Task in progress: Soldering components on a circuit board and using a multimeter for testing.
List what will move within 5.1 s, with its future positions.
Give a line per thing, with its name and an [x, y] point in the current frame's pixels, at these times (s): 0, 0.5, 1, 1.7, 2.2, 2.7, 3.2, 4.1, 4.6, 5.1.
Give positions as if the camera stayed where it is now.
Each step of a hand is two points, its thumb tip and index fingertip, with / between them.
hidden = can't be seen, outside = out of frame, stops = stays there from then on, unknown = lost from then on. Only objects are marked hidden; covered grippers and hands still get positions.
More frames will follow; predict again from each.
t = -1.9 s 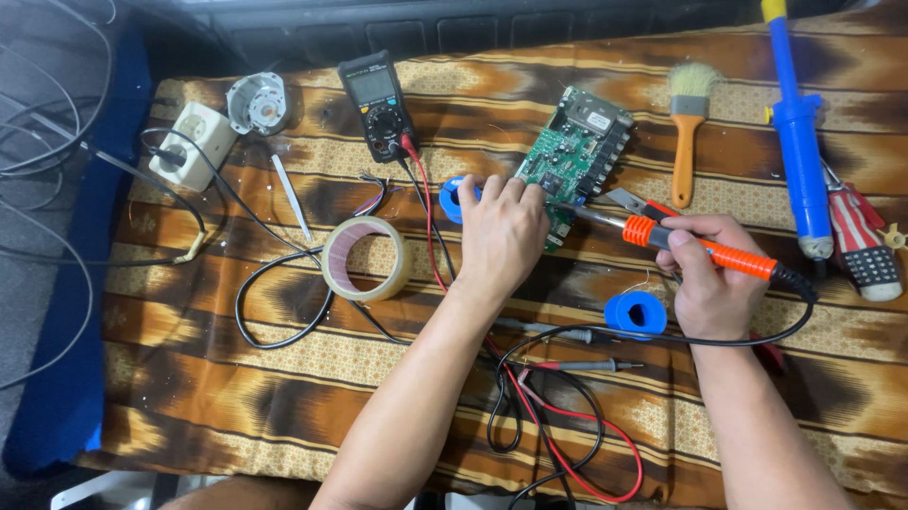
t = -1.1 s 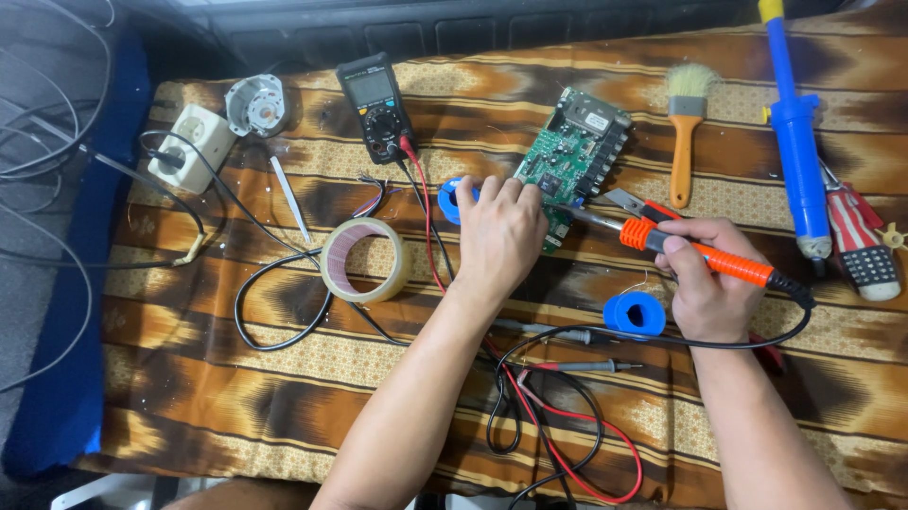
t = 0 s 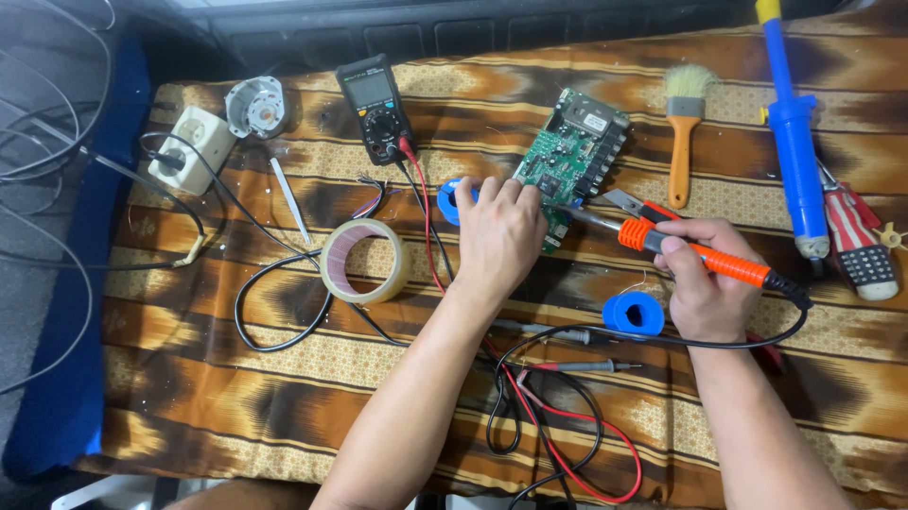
orange soldering iron: [655, 241] [668, 243] [682, 239] [683, 238] [688, 237] [708, 280] [265, 417] [246, 171] [455, 256] [762, 274]
left hand: [532, 209]/[528, 211] [531, 210]/[527, 211] [528, 207]/[526, 211] [530, 208]/[526, 212] [526, 218]/[519, 223] [486, 264]/[486, 245] [302, 402]/[347, 398] [260, 175]/[264, 183] [473, 312]/[437, 304] [509, 348]/[457, 312]
right hand: [676, 239]/[666, 228] [689, 240]/[679, 229] [702, 238]/[696, 226] [704, 239]/[696, 227] [711, 237]/[702, 225] [734, 295]/[735, 254] [291, 491]/[178, 457] [422, 450]/[391, 396] [470, 316]/[441, 301] [748, 291]/[707, 286]

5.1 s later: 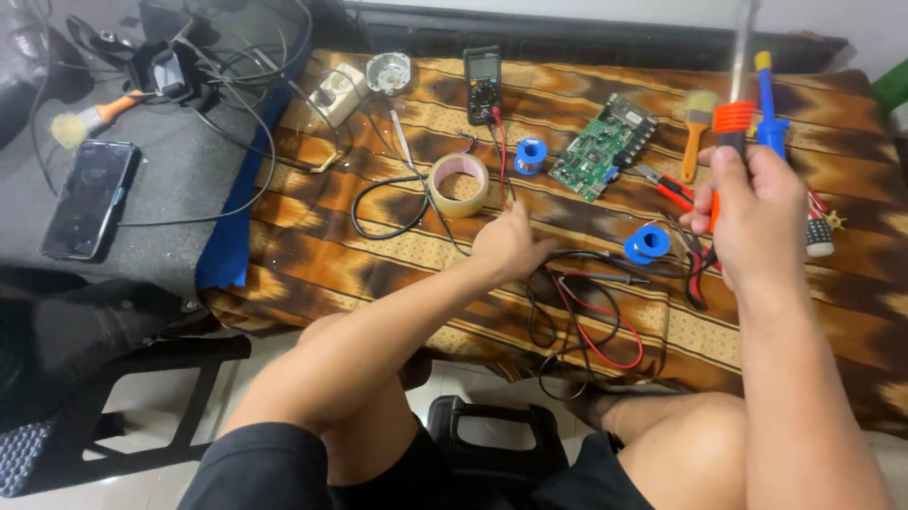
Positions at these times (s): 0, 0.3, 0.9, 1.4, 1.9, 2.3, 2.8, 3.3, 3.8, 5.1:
orange soldering iron: [731, 144] [698, 209] [573, 222] [546, 215] [510, 179] [360, 96] [375, 109] [382, 116] [377, 116] [389, 122]
left hand: [560, 241]/[522, 220] [542, 205]/[545, 216] [581, 235]/[597, 251] [553, 219]/[555, 235] [523, 172]/[523, 190] [360, 85]/[366, 102] [378, 101]/[368, 119] [389, 112]/[371, 125] [388, 120]/[361, 118] [550, 182]/[551, 189]
right hand: [723, 152]/[702, 159] [698, 217]/[689, 232] [595, 251]/[573, 220] [555, 236]/[549, 178] [562, 224]/[569, 204] [631, 234]/[619, 225] [608, 277]/[600, 249] [605, 278]/[592, 250] [592, 278]/[576, 251] [592, 266]/[583, 266]

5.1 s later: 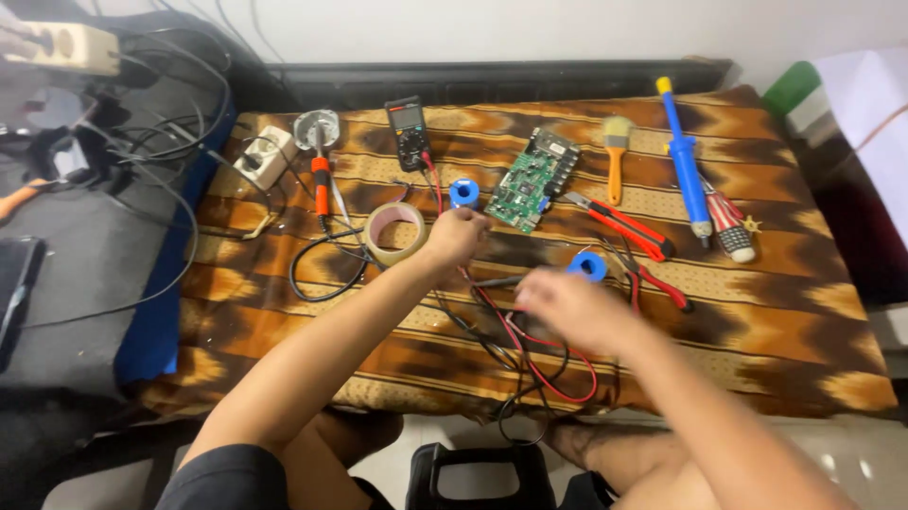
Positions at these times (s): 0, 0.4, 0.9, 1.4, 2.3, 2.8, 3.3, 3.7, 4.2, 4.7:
red and black utility knife: [624, 227] [602, 225] [591, 223] [554, 222] [593, 231] [594, 235] stops
left hand: [486, 220]/[489, 226] [486, 238]/[480, 240] [523, 268]/[524, 268] [540, 266]/[541, 262] [527, 227]/[523, 236] stops
right hand: [528, 304]/[522, 303] [599, 234]/[603, 209] [577, 243]/[575, 217] [524, 245]/[535, 234] [551, 230]/[558, 232] [547, 230]/[554, 235] stops

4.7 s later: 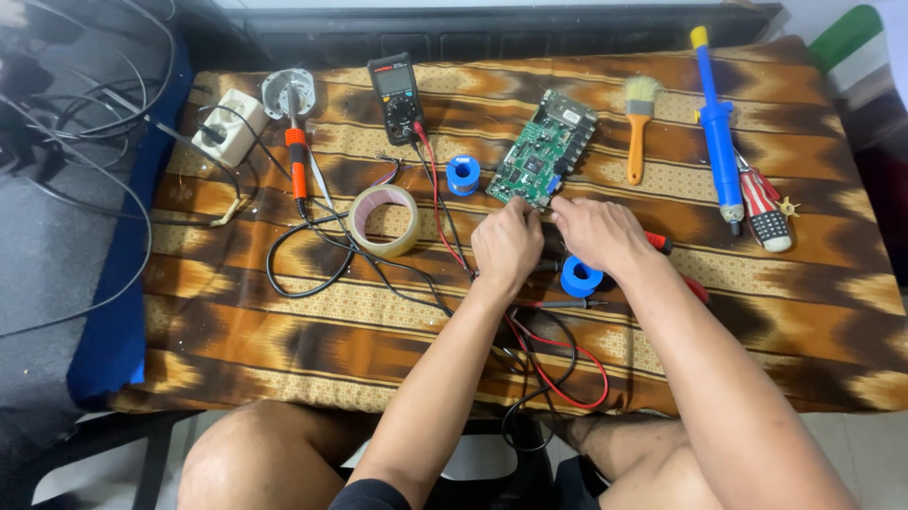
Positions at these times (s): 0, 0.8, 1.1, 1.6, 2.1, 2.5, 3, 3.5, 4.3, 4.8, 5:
red and black utility knife: [610, 229] [633, 226] [665, 222] [662, 218] [614, 176] [579, 177] [579, 176] [598, 173] hidden hidden hidden
left hand: [533, 215]/[528, 220] [544, 214]/[557, 180] [534, 205]/[528, 205] [527, 204]/[525, 205] [542, 187]/[540, 181] [543, 181]/[541, 176] [545, 182]/[545, 176] [543, 190]/[540, 186] [542, 194]/[531, 195] stops
right hand: [557, 215]/[560, 220] [574, 224]/[582, 228] [608, 211]/[612, 219] [600, 197]/[612, 205] [587, 186]/[592, 153] [558, 185]/[559, 171] [559, 186]/[561, 173] [581, 183]/[584, 169] [560, 202]/[564, 208] stops

